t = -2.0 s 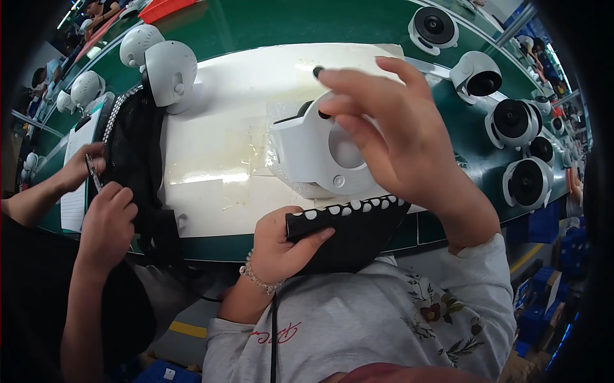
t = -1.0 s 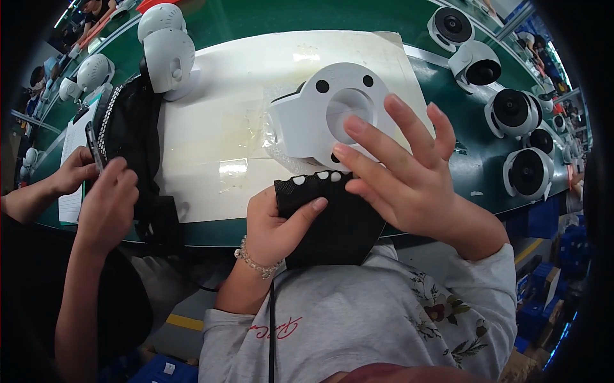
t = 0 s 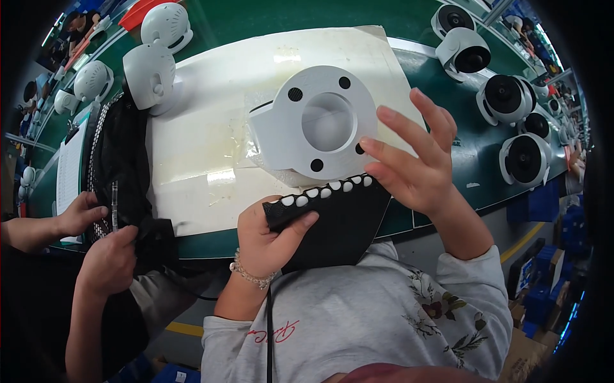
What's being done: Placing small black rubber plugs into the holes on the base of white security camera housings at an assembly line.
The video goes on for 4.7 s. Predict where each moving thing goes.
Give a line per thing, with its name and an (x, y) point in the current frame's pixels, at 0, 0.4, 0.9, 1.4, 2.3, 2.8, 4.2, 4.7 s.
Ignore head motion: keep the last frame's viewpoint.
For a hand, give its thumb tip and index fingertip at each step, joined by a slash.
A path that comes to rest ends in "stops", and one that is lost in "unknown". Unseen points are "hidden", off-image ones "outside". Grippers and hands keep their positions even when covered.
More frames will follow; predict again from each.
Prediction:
black sheet of rubber pads: (328, 225) (328, 221) (338, 218) (331, 222) (331, 219) (314, 218) (309, 233) (308, 236)
white camera housing: (315, 124) (315, 124) (319, 119) outside outside stops
white camera housing: (166, 26) (166, 26) (166, 26) (166, 26) (262, 9) (308, 114) stops
left hand: (311, 214)/(301, 210) (310, 214)/(302, 205) (309, 223)/(298, 218) (301, 235)/(289, 232) (304, 235)/(293, 230) (287, 219)/(278, 208) (293, 220)/(288, 215) (298, 223)/(288, 226)
right hand: (375, 162)/(372, 146) (381, 166)/(371, 151) (347, 80)/(333, 63) (326, 26)/(330, 25) (278, 2)/outside (363, 101)/(361, 70) (331, 201)/(328, 187) (333, 212)/(334, 217)

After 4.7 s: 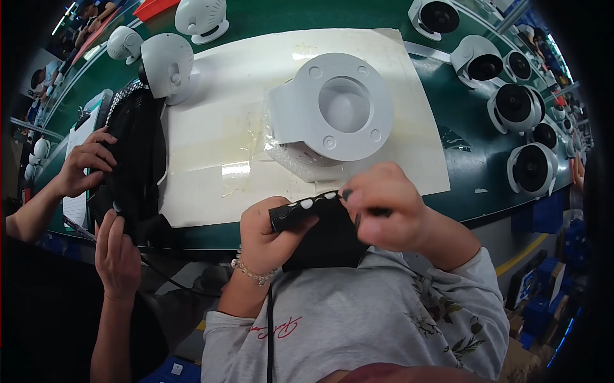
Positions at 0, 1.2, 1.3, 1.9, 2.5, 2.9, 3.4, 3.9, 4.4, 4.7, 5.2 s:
black sheet of rubber pads: (321, 233) (340, 220) (339, 220) (337, 222) (331, 223) (324, 233) (334, 219) (335, 219) (336, 219) (339, 221) (336, 227)
white camera housing: (332, 110) (332, 110) (332, 110) (332, 110) (332, 110) (332, 110) (332, 110) (332, 110) (366, 94) (444, 7) (468, 29)
white camera housing: (201, 16) (201, 16) (201, 16) (201, 16) (201, 16) (201, 16) (201, 16) (201, 16) (201, 16) (201, 16) outside
left hand: (312, 219)/(302, 221) (313, 215)/(308, 209) (313, 215)/(309, 209) (312, 215)/(309, 205) (311, 212)/(308, 199) (313, 213)/(310, 199) (311, 212)/(305, 203) (309, 213)/(303, 206) (307, 213)/(300, 208) (312, 226)/(301, 219) (308, 242)/(297, 231)
right hand: (350, 209)/(355, 213) (336, 71)/(317, 9) (335, 71)/(315, 12) (351, 138)/(345, 124) (344, 177)/(336, 143) (335, 204)/(333, 193) (386, 146)/(386, 137) (392, 151)/(388, 139) (388, 83)/(373, 88) (415, 24)/(418, 23) (390, 27)/(390, 25)

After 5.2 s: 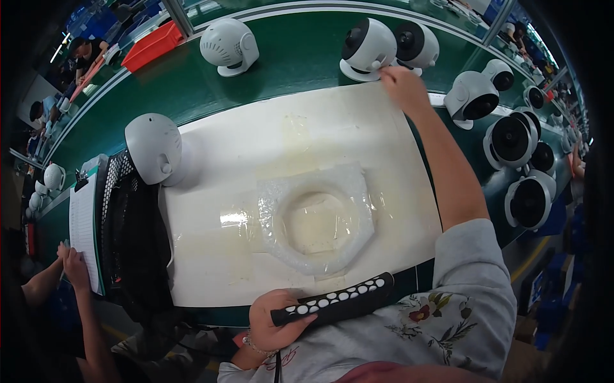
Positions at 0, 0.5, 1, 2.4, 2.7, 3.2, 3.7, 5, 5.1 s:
black sheet of rubber pads: (336, 302) (339, 300) (340, 300) (337, 297) (319, 316) (327, 318) (327, 319) (322, 312) (325, 312)
white camera housing: (368, 48) (349, 35) (325, 232) (329, 221) stops
left hand: (310, 317)/(300, 308) (317, 310)/(306, 306) (318, 315)/(301, 313) (313, 299)/(302, 299) (319, 304)/(308, 307) (321, 309)/(314, 304) (323, 304)/(314, 298) (301, 318)/(284, 305) (302, 319)/(286, 306)
right hand: (383, 75)/(383, 70) (353, 38)/(355, 34) (367, 190)/(351, 191) (431, 265)/(431, 240) (332, 333)/(332, 325) (316, 329)/(313, 325) (314, 319)/(301, 305) (374, 303)/(430, 278) (378, 298)/(427, 289)

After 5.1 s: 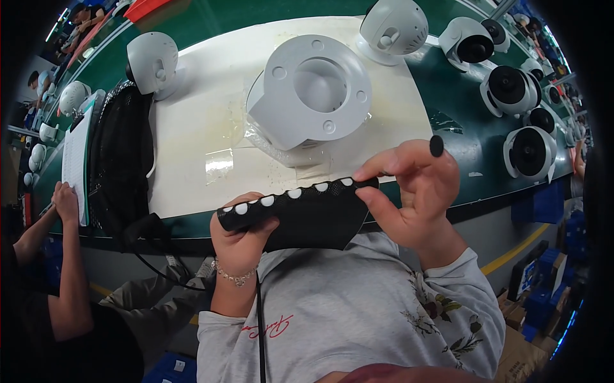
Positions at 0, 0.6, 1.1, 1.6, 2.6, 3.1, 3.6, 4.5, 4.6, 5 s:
black sheet of rubber pads: (305, 214) (301, 217) (310, 216) (323, 192) (325, 190) (321, 196) (321, 200) stops
white camera housing: (311, 92) (311, 92) (311, 92) (311, 92) (308, 104) (307, 102) (294, 107) (306, 93) stops
left hand: (279, 223)/(261, 204) (281, 229)/(260, 217) (284, 226)/(264, 214) (299, 202)/(282, 191) (301, 193)/(284, 188) (300, 190)/(289, 178) (297, 190)/(248, 126) (303, 185)/(302, 171) (303, 183)/(299, 170) (311, 193)/(294, 157)
right hand: (366, 191)/(419, 133) (363, 196)/(389, 129) (391, 150)/(443, 67) (340, 45)/outside (337, 51)/outside (328, 84)/outside (298, 84)/(275, 26) (338, 163)/(344, 124) (340, 177)/(346, 127) (353, 172)/(352, 156)

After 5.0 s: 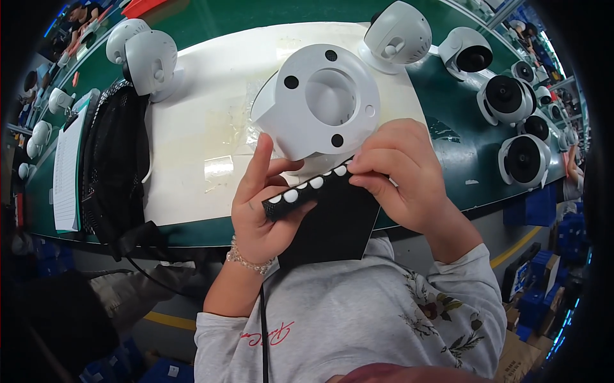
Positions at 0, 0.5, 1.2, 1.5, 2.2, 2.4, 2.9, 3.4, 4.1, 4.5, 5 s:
black sheet of rubber pads: (326, 211) (336, 205) (337, 205) (315, 199) (256, 204) (255, 203) (253, 213) (295, 213) (312, 215) stops
white camera housing: (317, 101) (316, 102) (317, 102) (319, 84) outside stops
white camera housing: (125, 39) (125, 39) (125, 39) (125, 39) (125, 39) (147, 13) (232, 13) (315, 104) stops
left hand: (315, 202)/(299, 165) (311, 197)/(304, 186) (310, 194)/(307, 178) (285, 202)/(258, 149) (228, 217)/(218, 201) (231, 216)/(222, 197) (230, 223)/(216, 201) (261, 228)/(243, 205) (291, 218)/(276, 210) (295, 220)/(284, 216) (295, 224)/(284, 214)
right hand: (358, 182)/(359, 166) (375, 120)/(371, 109) (389, 133)/(379, 92) (379, 74)/(358, 63) (226, 46)/(228, 46) (200, 46)/(204, 40) outside (395, 138)/(405, 86) (361, 190)/(376, 177) (366, 190)/(394, 167) (358, 212)/(387, 258)

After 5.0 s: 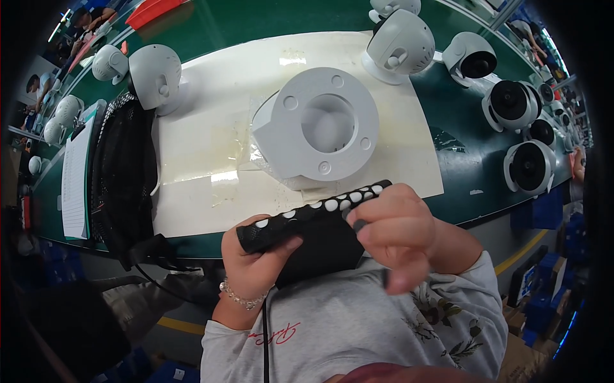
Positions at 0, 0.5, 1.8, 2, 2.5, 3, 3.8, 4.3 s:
black sheet of rubber pads: (315, 235) (337, 224) (333, 234) (326, 234) (323, 235) (334, 225) (325, 221) (268, 221)
white camera housing: (317, 125) (313, 131) (303, 126) (304, 124) (314, 122) (316, 123) (316, 118) outside
left hand: (298, 240)/(288, 231) (315, 220)/(302, 210) (315, 217)/(309, 205) (312, 214)/(310, 198) (312, 214)/(305, 179) (315, 214)/(305, 202) (301, 208)/(267, 160) (248, 229)/(220, 195)
right hand: (358, 232)/(380, 283) (343, 94)/outside (340, 161)/(331, 146) (336, 169)/(334, 163) (341, 212)/(344, 182) (377, 152)/(382, 140) (370, 126)/(354, 103) (310, 19)/(308, 15)

